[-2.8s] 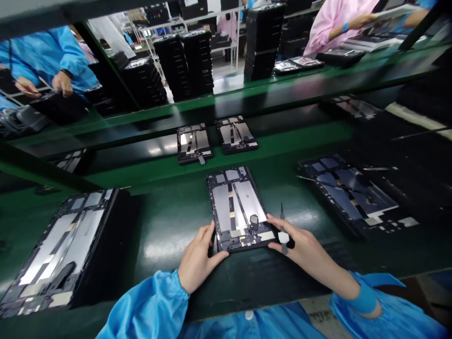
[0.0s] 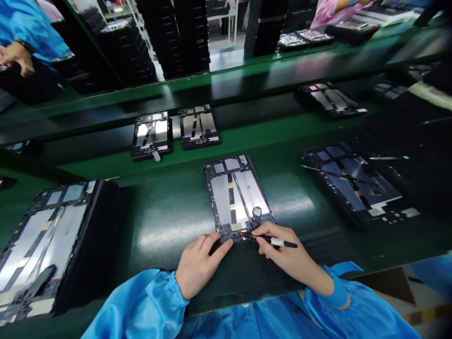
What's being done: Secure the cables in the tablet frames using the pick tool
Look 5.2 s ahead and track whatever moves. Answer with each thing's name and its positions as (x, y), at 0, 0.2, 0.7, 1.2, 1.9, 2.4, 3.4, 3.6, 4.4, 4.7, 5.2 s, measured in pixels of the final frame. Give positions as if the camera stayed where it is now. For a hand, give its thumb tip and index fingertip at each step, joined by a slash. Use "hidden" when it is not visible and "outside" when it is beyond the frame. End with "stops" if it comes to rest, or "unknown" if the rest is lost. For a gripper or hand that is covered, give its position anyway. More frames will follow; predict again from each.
black tweezers with white label: (273, 241) (272, 243) (262, 252) (257, 255) (256, 218) (238, 211) (238, 211) (238, 211) (257, 216) stops
left hand: (219, 250)/(230, 240) (216, 251)/(228, 242) (220, 266)/(231, 256) (234, 300)/(244, 289) (227, 274)/(236, 266) (220, 252)/(226, 246) (220, 251)/(227, 245) (220, 251)/(227, 244) (217, 251)/(229, 242) (218, 250)/(230, 242) (218, 250)/(232, 240)
right hand: (256, 238)/(253, 240) (255, 240)/(249, 238) (248, 254)/(243, 252) (244, 263)/(247, 266) (239, 230)/(248, 229) (224, 225)/(232, 224) (224, 225)/(231, 225) (225, 225)/(231, 225) (243, 221)/(248, 227) stops

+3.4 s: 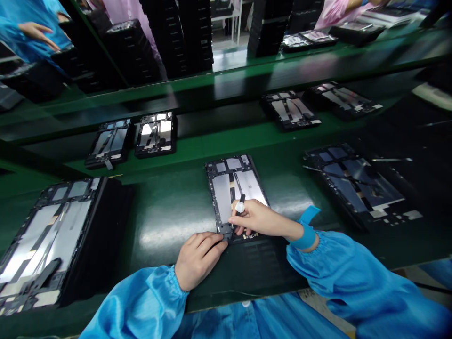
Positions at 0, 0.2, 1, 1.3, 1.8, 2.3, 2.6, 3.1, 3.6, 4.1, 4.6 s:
black tweezers with white label: (239, 210) (239, 210) (257, 215) (257, 215) (258, 214) (259, 213) (275, 196) (271, 195) (260, 195) (272, 192) (289, 203)
open tablet frame: (237, 197) (237, 197) (238, 195) (238, 195) (239, 195) (239, 194) (242, 197) (185, 127) (169, 122) stops
open tablet frame: (156, 134) (156, 134) (156, 134) (156, 134) (156, 134) (156, 134) (156, 134) (156, 134) (103, 135) (184, 167) (231, 191)
left hand: (221, 249)/(227, 243) (220, 249)/(228, 243) (218, 249)/(230, 241) (219, 248)/(230, 241) (218, 248)/(233, 239) (225, 246)/(237, 236) (233, 252)/(235, 241) (185, 151)/(184, 141) (111, 145)/(113, 150) (166, 187)/(164, 201) (205, 220)/(204, 211)
right hand: (225, 223)/(232, 224) (226, 223)/(232, 224) (244, 220)/(249, 226) (244, 220)/(248, 225) (245, 219)/(250, 225) (246, 218)/(252, 224) (261, 195)/(264, 200) (257, 191)/(253, 191) (248, 192)/(244, 193) (260, 186)/(252, 187) (276, 197)/(268, 189)

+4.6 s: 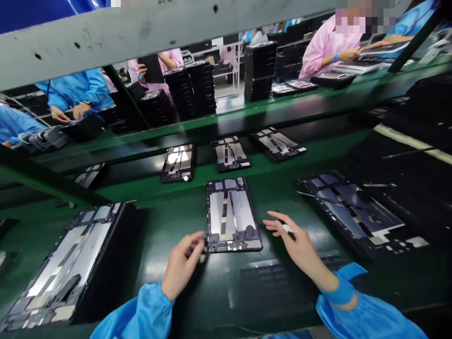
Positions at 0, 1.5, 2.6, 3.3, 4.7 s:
black tweezers with white label: (285, 227) (249, 255) (247, 257) (267, 257) (271, 254)
left hand: (207, 243)/(207, 234) (231, 257)/(233, 255) (220, 267)/(232, 259) stops
right hand: (272, 220)/(265, 213) (238, 252)/(230, 246) (238, 253)/(226, 243) (252, 254)/(239, 239) (256, 252)/(253, 253)

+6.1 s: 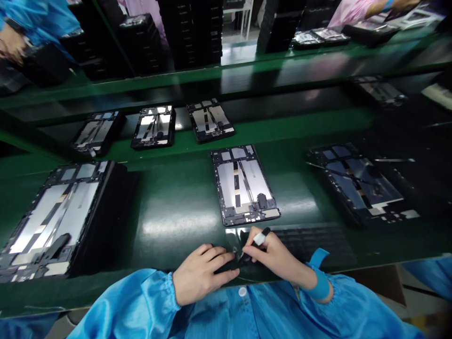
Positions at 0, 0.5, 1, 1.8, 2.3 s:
black tweezers with white label: (256, 242) (246, 193) (245, 194) (262, 195) (263, 198)
left hand: (229, 277)/(240, 271) (224, 229)/(230, 224) (223, 230)/(229, 225) (220, 229)/(232, 223) (221, 230)/(233, 223)
right hand: (242, 244)/(249, 250) (230, 203)/(237, 203) (231, 204)/(238, 204) (247, 198)/(253, 202) (248, 203)/(253, 206)

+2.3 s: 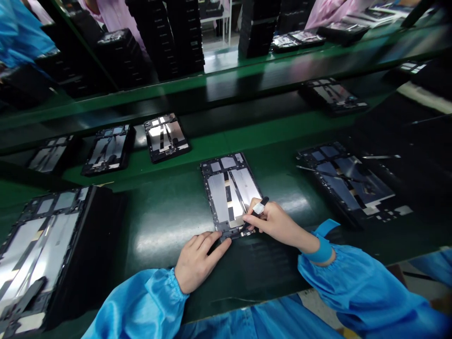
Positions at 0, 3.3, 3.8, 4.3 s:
black tweezers with white label: (256, 211) hidden hidden (260, 201)
open tablet frame: (232, 195) (186, 113) stops
open tablet frame: (167, 137) (107, 145) (96, 144) (101, 133)
left hand: (217, 248)/(228, 240) (111, 160)/(113, 164) (96, 151)/(99, 155) (84, 163)/(99, 161)

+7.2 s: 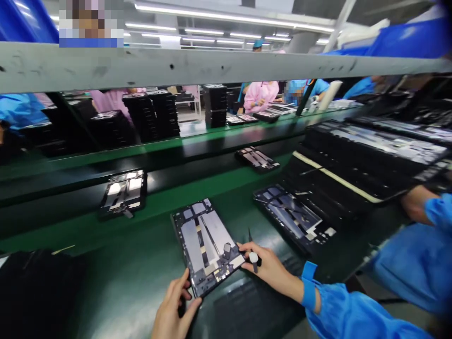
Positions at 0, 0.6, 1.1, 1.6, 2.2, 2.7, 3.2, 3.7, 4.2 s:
black tweezers with white label: (253, 254) (256, 258) (245, 298) (219, 287) (216, 286) (235, 286) (237, 289) (244, 282) (247, 272)
left hand: (197, 295)/(191, 268) (196, 297)/(191, 271) (200, 282)/(203, 281) (199, 298)/(204, 291) (191, 307)/(204, 291) (192, 309)/(205, 291) (191, 307)/(204, 290) (190, 308)/(204, 291) outside/(227, 323)
right hand: (244, 265)/(239, 251) (247, 270)/(241, 252) (232, 300)/(220, 295) (212, 286)/(204, 290) (220, 285)/(200, 281) (221, 286)/(216, 284) (224, 289)/(220, 292) (232, 279)/(228, 283) (238, 274)/(236, 275)

